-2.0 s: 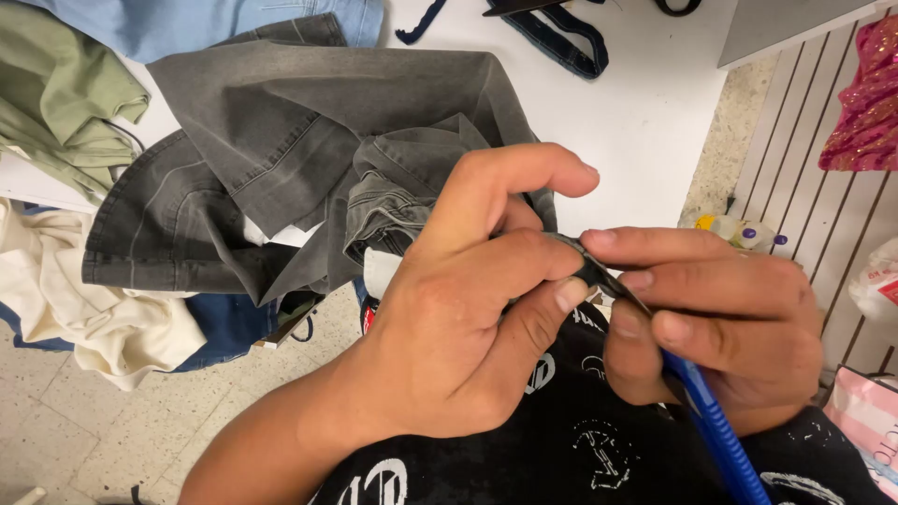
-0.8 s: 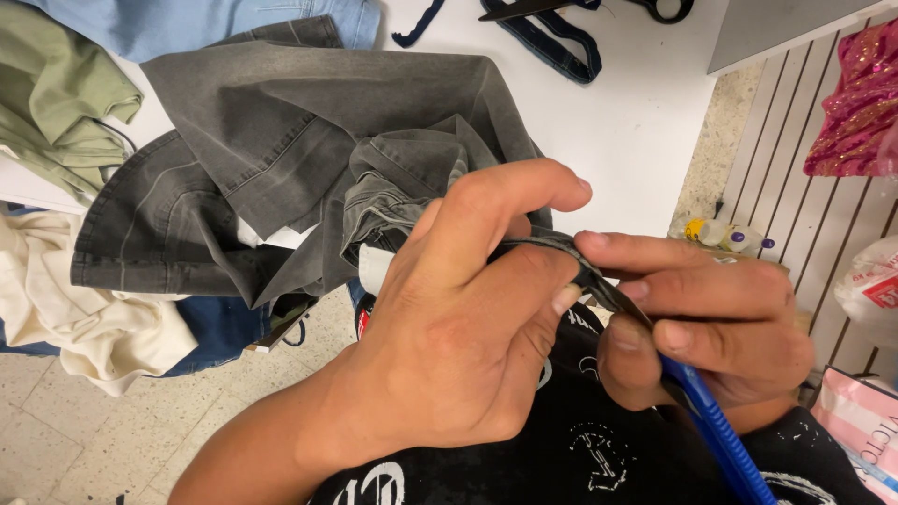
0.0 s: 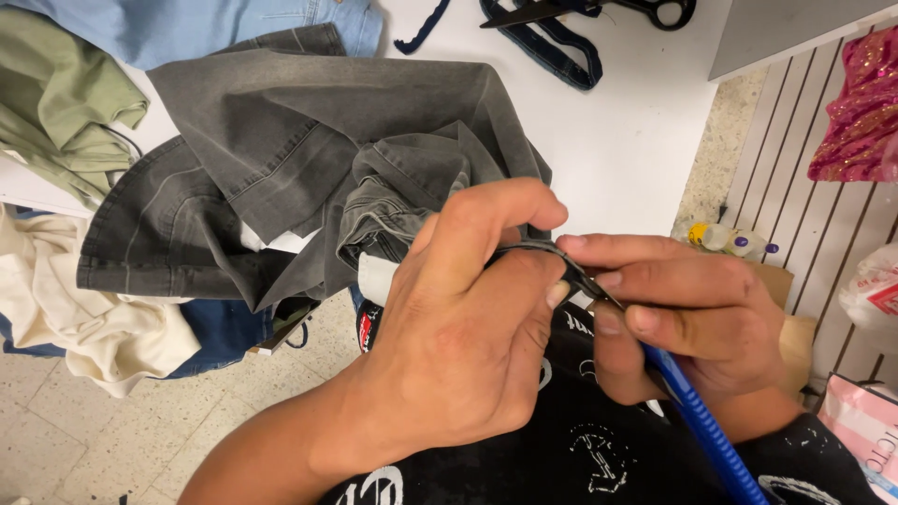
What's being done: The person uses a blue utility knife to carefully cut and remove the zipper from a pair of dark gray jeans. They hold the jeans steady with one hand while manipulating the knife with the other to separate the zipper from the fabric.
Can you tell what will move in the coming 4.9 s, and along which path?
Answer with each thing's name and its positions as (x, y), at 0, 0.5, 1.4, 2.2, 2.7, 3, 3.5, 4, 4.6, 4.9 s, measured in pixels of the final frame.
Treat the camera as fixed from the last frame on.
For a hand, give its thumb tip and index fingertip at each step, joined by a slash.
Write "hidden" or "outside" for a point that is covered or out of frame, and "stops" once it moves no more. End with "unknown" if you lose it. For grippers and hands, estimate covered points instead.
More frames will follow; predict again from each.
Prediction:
blue utility knife: (690, 404) (672, 405) (728, 377) (726, 371) (725, 293) (722, 284) (726, 314) (663, 459) (647, 420) (632, 412)
left hand: (540, 278)/(544, 290) (518, 274)/(533, 273) (521, 271)/(538, 267) (520, 305)/(535, 293) (477, 285)/(486, 299) (499, 299)/(512, 296) (474, 321)/(494, 322) (495, 292)/(500, 296) (493, 287)/(508, 290) (486, 270)/(497, 274)
right hand: (616, 321)/(635, 315) (587, 311)/(605, 302) (587, 273)/(614, 270) (606, 270)/(629, 262) (516, 278)/(567, 257) (525, 268)/(575, 248) (531, 292)/(581, 270) (554, 377)/(537, 360) (558, 325)/(575, 313) (548, 305)/(564, 310)

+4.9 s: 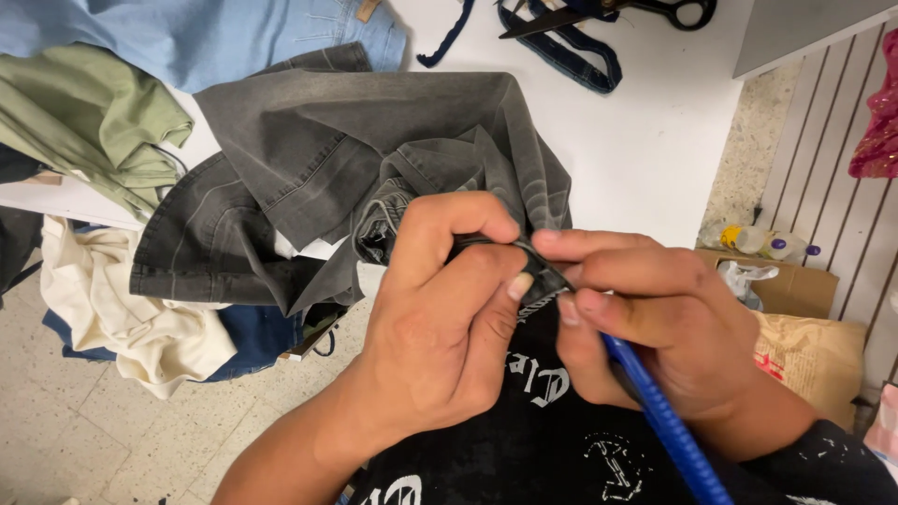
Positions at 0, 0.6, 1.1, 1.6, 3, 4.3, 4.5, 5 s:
dark gray jeans: (384, 188) (394, 185) (389, 185) (383, 190) (355, 190) (366, 191) (375, 188) (387, 186)
blue utility knife: (657, 407) (635, 379) (572, 348) (766, 262) (710, 343) (676, 416) (686, 402) (645, 411)
left hand: (510, 268)/(521, 273) (492, 252)/(510, 252) (518, 242)/(507, 257) (501, 262)/(508, 251) (520, 296)/(508, 320) (545, 286)/(538, 303) (550, 284)/(537, 306) (543, 308)/(536, 317)
right hand: (571, 304)/(587, 307) (554, 269)/(546, 268) (528, 247)/(523, 241) (572, 243)/(575, 234) (536, 292)/(581, 279) (599, 303)/(599, 316) (601, 294)/(593, 298) (584, 303)/(583, 305)

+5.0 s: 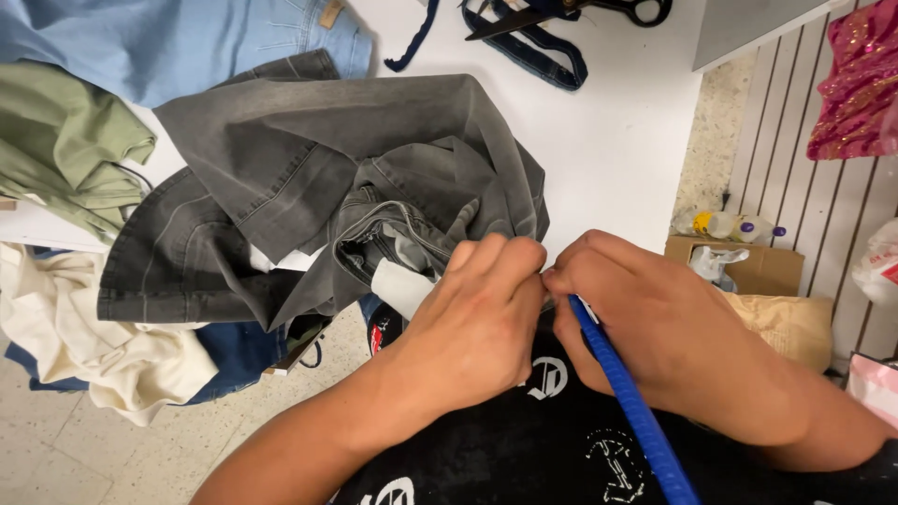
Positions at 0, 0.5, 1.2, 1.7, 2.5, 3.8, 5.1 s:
dark gray jeans: (358, 192) (350, 190) (354, 189) (373, 184) (347, 201) (350, 198) (334, 200)
blue utility knife: (629, 398) (693, 396) (660, 398) (697, 405) (676, 397) (684, 386) (723, 321)
left hand: (523, 304)/(517, 314) (522, 297)/(521, 305) (521, 297)/(525, 303) (529, 284)/(533, 284) (525, 290)/(520, 298) (506, 278)/(511, 269) (486, 287)/(501, 279)
right hand: (563, 296)/(562, 299) (585, 305)/(584, 310) (575, 292)/(585, 289) (588, 340)/(605, 313) (573, 297)/(579, 305) (548, 261)/(560, 276) (537, 245)/(584, 241)

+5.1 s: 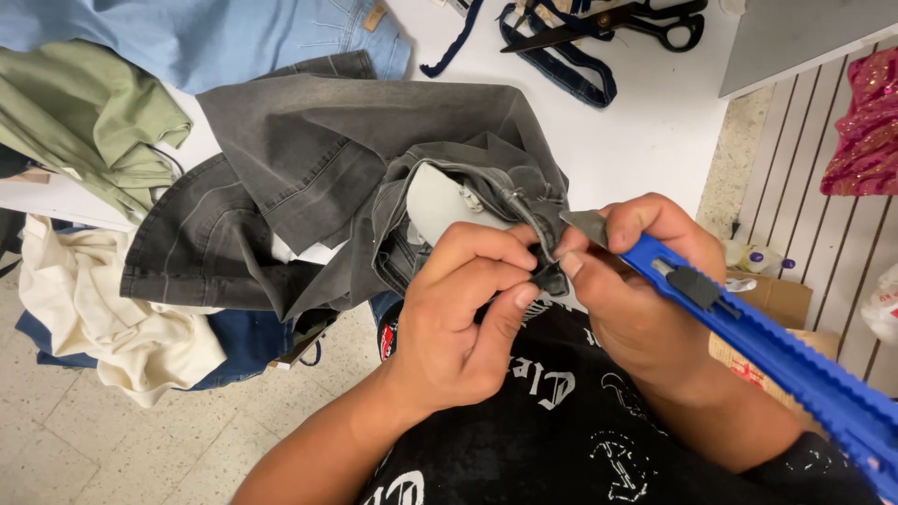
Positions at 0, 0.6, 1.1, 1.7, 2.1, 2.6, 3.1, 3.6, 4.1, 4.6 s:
dark gray jeans: (379, 192) (374, 188) (370, 197) (396, 195) (367, 199) (360, 203) (360, 212) (354, 207) (349, 205) (353, 211)
blue utility knife: (751, 337) (719, 343) (681, 265) (805, 171) (715, 254) (687, 319) (676, 298) (690, 367) (710, 355) (745, 355)
left hand: (522, 285)/(535, 279) (515, 277)/(510, 280) (492, 327)/(474, 337) (435, 389)/(432, 405) (492, 280)/(493, 284) (522, 224)/(512, 187) (509, 262)/(502, 236) (521, 263)/(525, 243) (531, 265)/(533, 251) (546, 277)/(560, 255)
right hand: (567, 251)/(616, 250) (568, 261)/(605, 248) (526, 320)/(547, 271) (661, 207)/(727, 188) (570, 264)/(600, 230) (568, 215)/(608, 205) (540, 204)/(593, 192) (592, 286)/(590, 280) (586, 265)/(604, 296) (573, 259)/(615, 277)

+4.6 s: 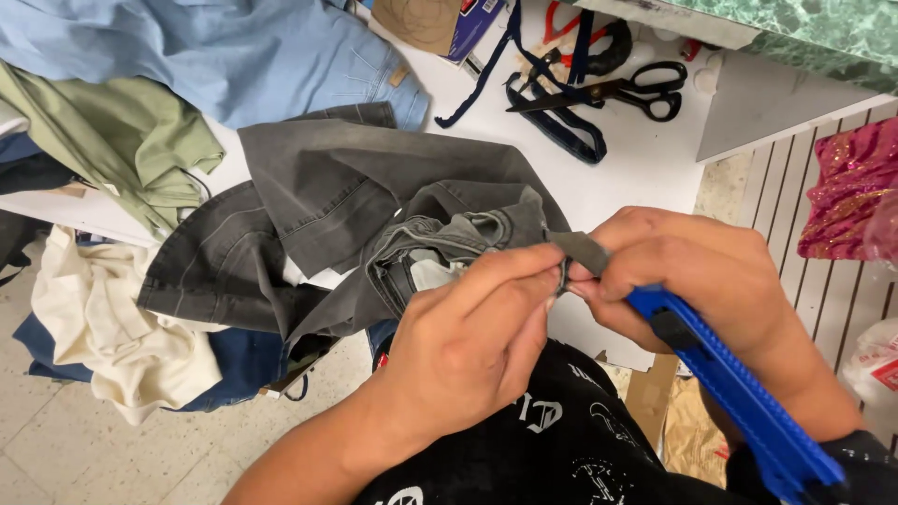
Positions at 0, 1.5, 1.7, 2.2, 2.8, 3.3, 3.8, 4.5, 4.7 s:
dark gray jeans: (384, 230) (383, 258) (387, 285) (370, 239) (399, 230) (395, 236) (388, 238) (401, 230) (404, 228)
blue utility knife: (709, 365) (707, 327) (786, 243) (607, 373) (587, 374) (632, 359) (610, 323) (586, 358) (622, 362)
left hand: (544, 293)/(556, 276) (443, 232)/(449, 258) (420, 275)/(440, 287) (496, 277)/(485, 294) (474, 280)/(491, 252) (476, 303)/(469, 315) (419, 360)/(424, 373) (489, 327)/(476, 325) (505, 291)/(514, 280)
right hand: (567, 282)/(602, 297) (569, 253)/(604, 250) (606, 238)/(644, 197) (536, 329)/(518, 291) (535, 330)/(525, 297) (581, 306)/(577, 271) (530, 299)/(566, 268) (541, 333)/(554, 304) (560, 305)/(582, 293)

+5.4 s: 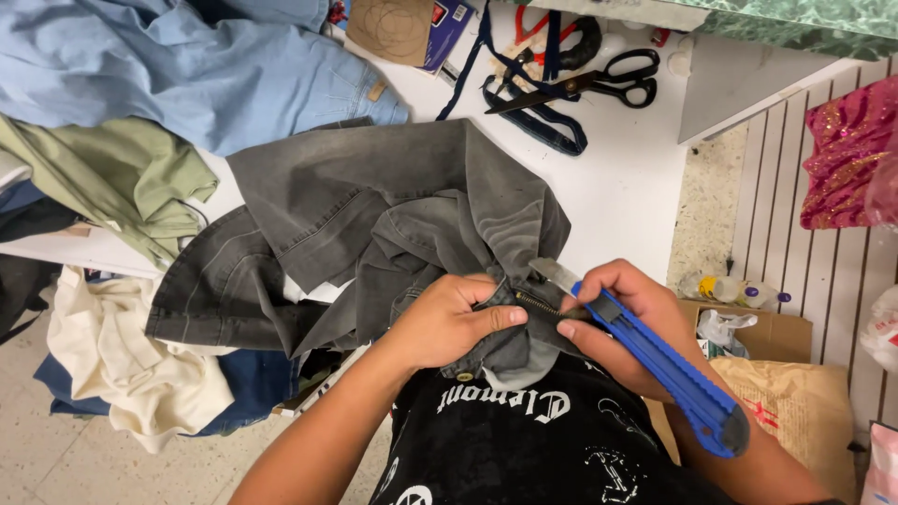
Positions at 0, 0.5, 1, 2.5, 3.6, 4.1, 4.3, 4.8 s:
dark gray jeans: (387, 241) (392, 244) (386, 244) (401, 244) (409, 240) stops
blue utility knife: (648, 358) (630, 334) (642, 304) (686, 417) (702, 401) (693, 404) (684, 404) (694, 411)
left hand: (528, 312)/(507, 326) (535, 304)/(518, 318) (519, 315)/(503, 331) (545, 331)/(509, 345) (550, 324)/(527, 330) (545, 332)/(525, 338) (544, 330)/(521, 342) (537, 327)/(529, 336)
right hand: (564, 324)/(583, 295) (572, 312)/(588, 282) (563, 280)/(642, 241) (611, 359)/(655, 346) (613, 331)/(644, 326) (598, 332)/(633, 332) (585, 326)/(618, 330) (608, 339)/(637, 333)

